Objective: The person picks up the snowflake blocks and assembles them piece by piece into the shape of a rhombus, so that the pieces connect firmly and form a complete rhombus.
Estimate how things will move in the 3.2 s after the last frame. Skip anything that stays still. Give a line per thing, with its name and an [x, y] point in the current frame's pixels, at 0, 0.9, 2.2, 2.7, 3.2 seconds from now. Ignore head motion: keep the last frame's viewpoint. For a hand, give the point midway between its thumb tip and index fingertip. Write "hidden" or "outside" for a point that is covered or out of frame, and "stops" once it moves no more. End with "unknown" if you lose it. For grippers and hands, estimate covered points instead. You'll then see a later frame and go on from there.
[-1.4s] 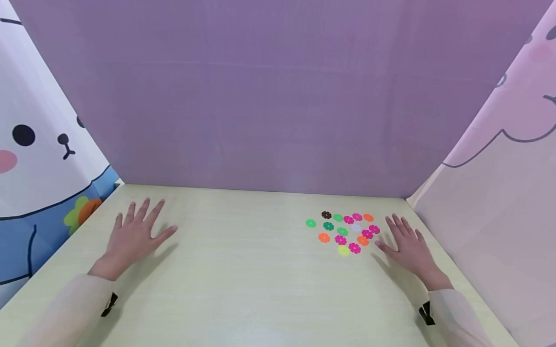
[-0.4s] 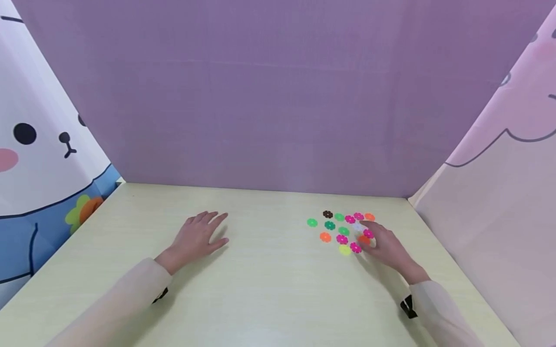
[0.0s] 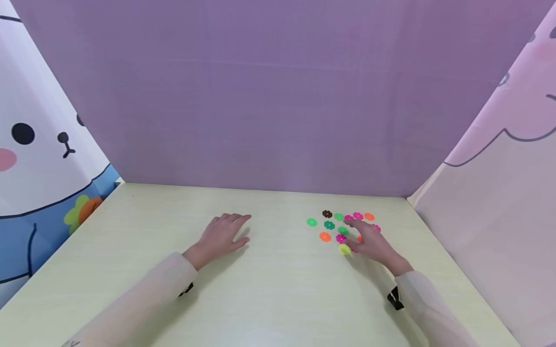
left hand: [248, 228] [280, 219] [308, 224] stops
right hand: [343, 233] [328, 236] stops

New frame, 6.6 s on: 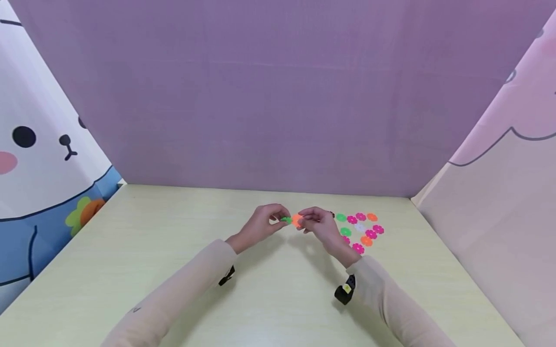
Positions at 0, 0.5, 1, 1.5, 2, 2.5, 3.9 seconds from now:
light green snowflake block: [286, 220] [280, 223] [274, 223] [268, 222] [258, 225] [255, 225] [251, 224]
orange snowflake block: [297, 221] [289, 223] [283, 224] [278, 222] [269, 225] [265, 224] [261, 224]
left hand: [288, 222] [281, 224] [275, 225] [270, 224] [260, 227] [256, 227] [252, 226]
right hand: [298, 218] [290, 219] [283, 221] [286, 219] [312, 221] [328, 226] [333, 223]

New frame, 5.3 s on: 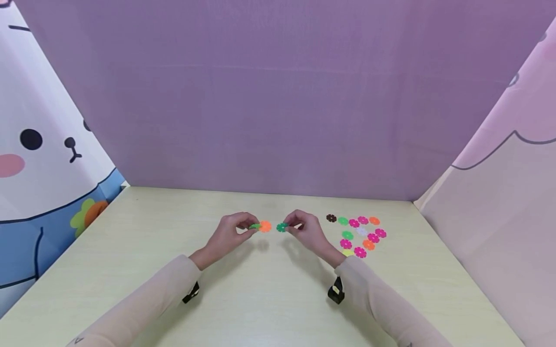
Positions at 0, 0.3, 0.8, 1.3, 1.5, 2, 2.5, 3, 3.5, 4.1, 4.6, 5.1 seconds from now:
right hand: [284, 226] [278, 226] [275, 227] [277, 228] [276, 228] [276, 226] [284, 229] [316, 236] [339, 249] [345, 256] [344, 258] [345, 250]

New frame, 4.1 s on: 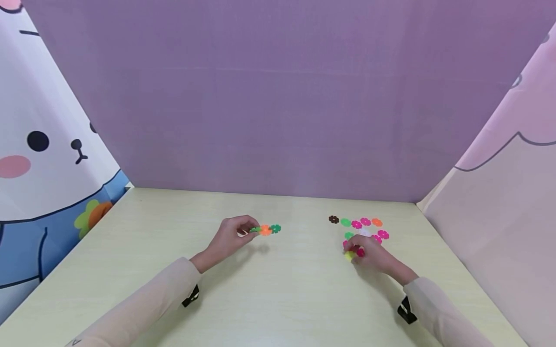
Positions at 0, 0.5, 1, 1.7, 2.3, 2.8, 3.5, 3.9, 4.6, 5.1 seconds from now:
yellow snowflake block: [350, 255] [351, 256] [351, 253] [331, 239] [305, 232] [292, 227] [286, 228] stops
right hand: [348, 257] [347, 259] [348, 251] [328, 238] [304, 228] [291, 223] [285, 224] [284, 225] [282, 223] [294, 223]

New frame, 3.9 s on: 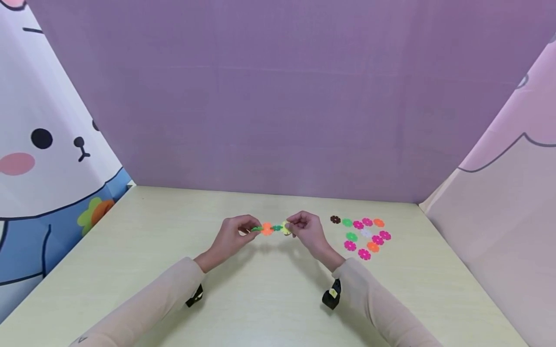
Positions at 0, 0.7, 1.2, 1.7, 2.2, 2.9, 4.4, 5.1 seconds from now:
magenta snowflake block: [350, 246] [350, 246] [350, 246] [350, 246] [350, 246] [350, 245] [333, 233] [305, 227]
right hand: [285, 225] [284, 223] [295, 223] [322, 231] [345, 242] [347, 247] [330, 235] [305, 228]

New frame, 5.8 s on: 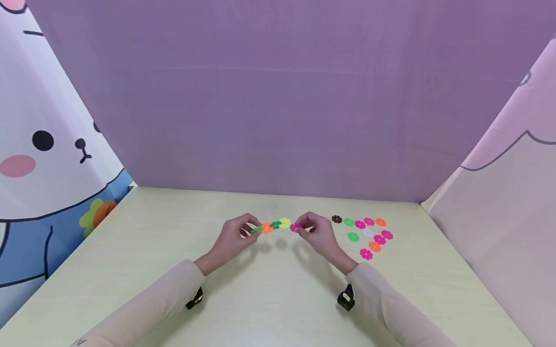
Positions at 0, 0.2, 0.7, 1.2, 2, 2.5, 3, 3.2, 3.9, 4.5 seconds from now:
light green snowflake block: [257, 229] [257, 230] [259, 232] [259, 236] hidden hidden hidden hidden [252, 257] [255, 259]
orange snowflake block: [267, 227] [267, 228] [269, 230] [268, 233] [259, 232] [258, 234] [258, 234] [259, 236] [260, 249] [260, 248]
dark green snowflake block: [276, 225] [276, 225] [277, 226] [276, 229] [268, 230] [268, 230] [269, 230] [268, 231] [265, 236] [263, 237]
yellow snowflake block: [285, 223] [285, 223] [285, 223] [283, 225] [276, 225] [275, 226] [275, 226] [274, 226] [268, 229] [264, 228]
magenta snowflake block: [295, 227] [295, 227] [296, 225] [294, 226] [287, 226] [285, 227] [284, 226] [283, 225] [278, 226] [273, 222]
left hand: [259, 231] [259, 232] [262, 233] [268, 234] [272, 227] [273, 227] [273, 227] [272, 227] [267, 232] [265, 230]
right hand: [294, 227] [294, 227] [292, 226] [291, 226] [284, 227] [282, 228] [281, 227] [280, 227] [296, 223] [325, 219]

